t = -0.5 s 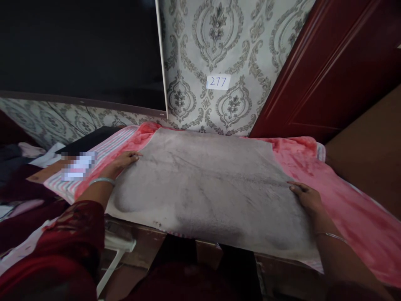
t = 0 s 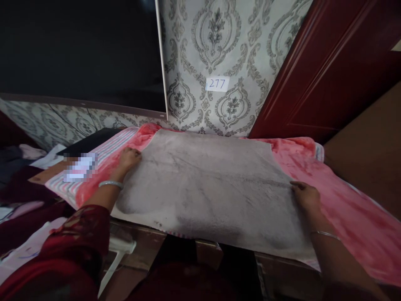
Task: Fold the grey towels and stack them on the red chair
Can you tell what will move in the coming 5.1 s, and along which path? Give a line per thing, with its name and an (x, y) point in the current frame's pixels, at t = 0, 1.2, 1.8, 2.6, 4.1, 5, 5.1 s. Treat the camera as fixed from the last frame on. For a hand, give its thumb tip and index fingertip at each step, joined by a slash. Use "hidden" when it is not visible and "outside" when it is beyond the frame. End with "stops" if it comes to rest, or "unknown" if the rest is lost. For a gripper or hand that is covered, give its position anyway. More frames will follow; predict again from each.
grey towel: (209, 177) (202, 175) (202, 171) (205, 174) (204, 175) (199, 171) (200, 172)
left hand: (143, 156)/(143, 156) (177, 160)/(178, 162) (177, 158)/(177, 161) (176, 160)/(176, 162) (153, 160)/(156, 158) (209, 168)/(210, 170) (209, 168)/(209, 169)

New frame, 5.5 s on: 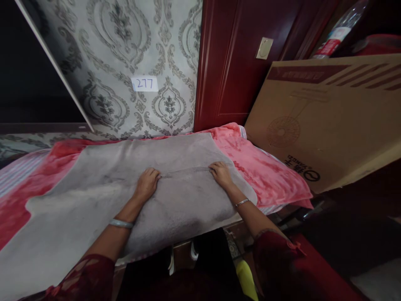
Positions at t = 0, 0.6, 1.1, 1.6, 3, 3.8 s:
grey towel: (150, 183) (152, 181) (152, 181) (145, 181) (151, 181) (162, 186)
left hand: (159, 175)/(160, 177) (159, 175)/(160, 177) (158, 174)/(159, 176) (158, 174)/(158, 176) (159, 175)/(160, 177) (119, 193)/(122, 192)
right hand: (210, 169)/(207, 169) (209, 169)/(207, 168) (209, 167)/(207, 168) (220, 169)/(216, 163) (233, 165)/(229, 163) (204, 175)/(202, 174)

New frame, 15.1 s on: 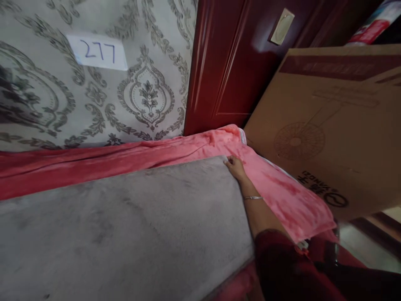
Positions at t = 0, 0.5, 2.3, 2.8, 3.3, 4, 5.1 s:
grey towel: (135, 230) (132, 259) stops
right hand: (224, 162)/(224, 162) (196, 175)/(198, 162) unknown

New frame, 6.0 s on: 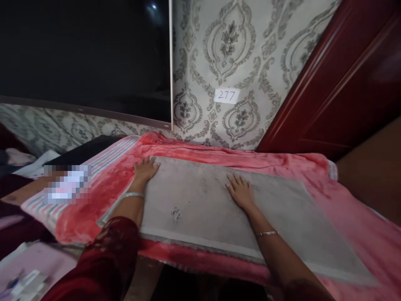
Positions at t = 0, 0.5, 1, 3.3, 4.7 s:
left hand: (159, 163)/(154, 158) (159, 161)/(154, 156) (159, 159)/(152, 154) (134, 193)/(133, 185) (169, 217)/(167, 197)
right hand: (228, 184)/(228, 176) (217, 177)/(217, 168) (289, 182)/(289, 177) unknown

